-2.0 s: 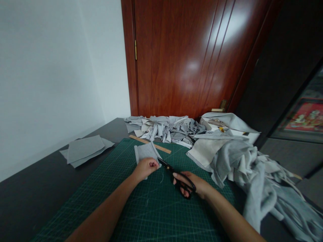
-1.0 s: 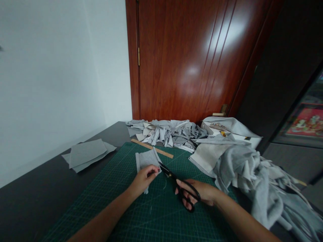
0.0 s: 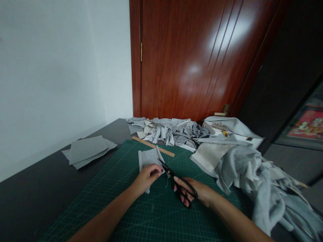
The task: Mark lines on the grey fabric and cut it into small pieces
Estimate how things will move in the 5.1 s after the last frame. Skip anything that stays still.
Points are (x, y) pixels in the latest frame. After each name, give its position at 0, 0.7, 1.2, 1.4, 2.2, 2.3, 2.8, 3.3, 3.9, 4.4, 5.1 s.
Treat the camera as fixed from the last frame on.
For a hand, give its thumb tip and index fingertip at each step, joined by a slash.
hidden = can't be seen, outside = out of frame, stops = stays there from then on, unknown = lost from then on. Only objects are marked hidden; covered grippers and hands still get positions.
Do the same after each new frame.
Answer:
black scissors: (178, 183) (178, 183) (178, 183) (179, 183) (175, 177) (174, 177) (172, 175) (172, 175) (173, 174) (173, 174) (172, 171)
right hand: (174, 176)/(174, 191) (175, 177)/(175, 191) (175, 177)/(175, 191) (175, 177)/(176, 191) (171, 170)/(172, 187) (170, 169)/(171, 185) (169, 169)/(170, 184) (168, 169)/(170, 184) (169, 168)/(171, 183) (169, 169)/(172, 183) (169, 165)/(169, 181)

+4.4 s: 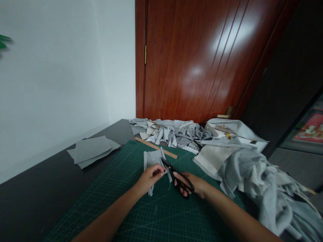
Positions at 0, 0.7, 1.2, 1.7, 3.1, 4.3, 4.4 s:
black scissors: (177, 176) (175, 173) (173, 170) (173, 170) (171, 169) (169, 167) (169, 167)
right hand: (172, 171)/(175, 185) (172, 166)/(172, 182) (169, 164)/(170, 180) (169, 165)/(172, 180) (168, 164)/(169, 177) (166, 162)/(167, 174) (166, 162)/(167, 174)

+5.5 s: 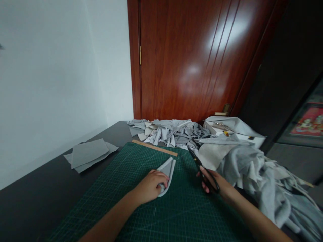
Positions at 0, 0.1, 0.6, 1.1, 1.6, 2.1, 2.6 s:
black scissors: (203, 171) (197, 168) (190, 173) stops
small grey fabric piece: (166, 175) (166, 175) (158, 173) (150, 169) (156, 175) (153, 183) (155, 183)
left hand: (158, 186)/(166, 189) (156, 184)/(160, 191) (158, 182)/(166, 175) (155, 172)/(154, 176) (163, 188)/(166, 173) (166, 181)/(166, 179) (162, 186)/(173, 180)
right hand: (198, 166)/(197, 176) (193, 166)/(191, 175) (191, 175)/(193, 176) (188, 173)/(189, 177) (185, 173)/(187, 179) (195, 178)/(196, 174) (198, 178)/(199, 175)

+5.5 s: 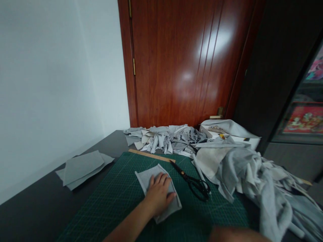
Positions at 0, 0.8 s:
small grey fabric piece: (159, 192) (150, 182)
left hand: (174, 193)/(173, 181) (167, 193)/(169, 182)
right hand: (197, 228)/(186, 230) (202, 191)/(198, 181)

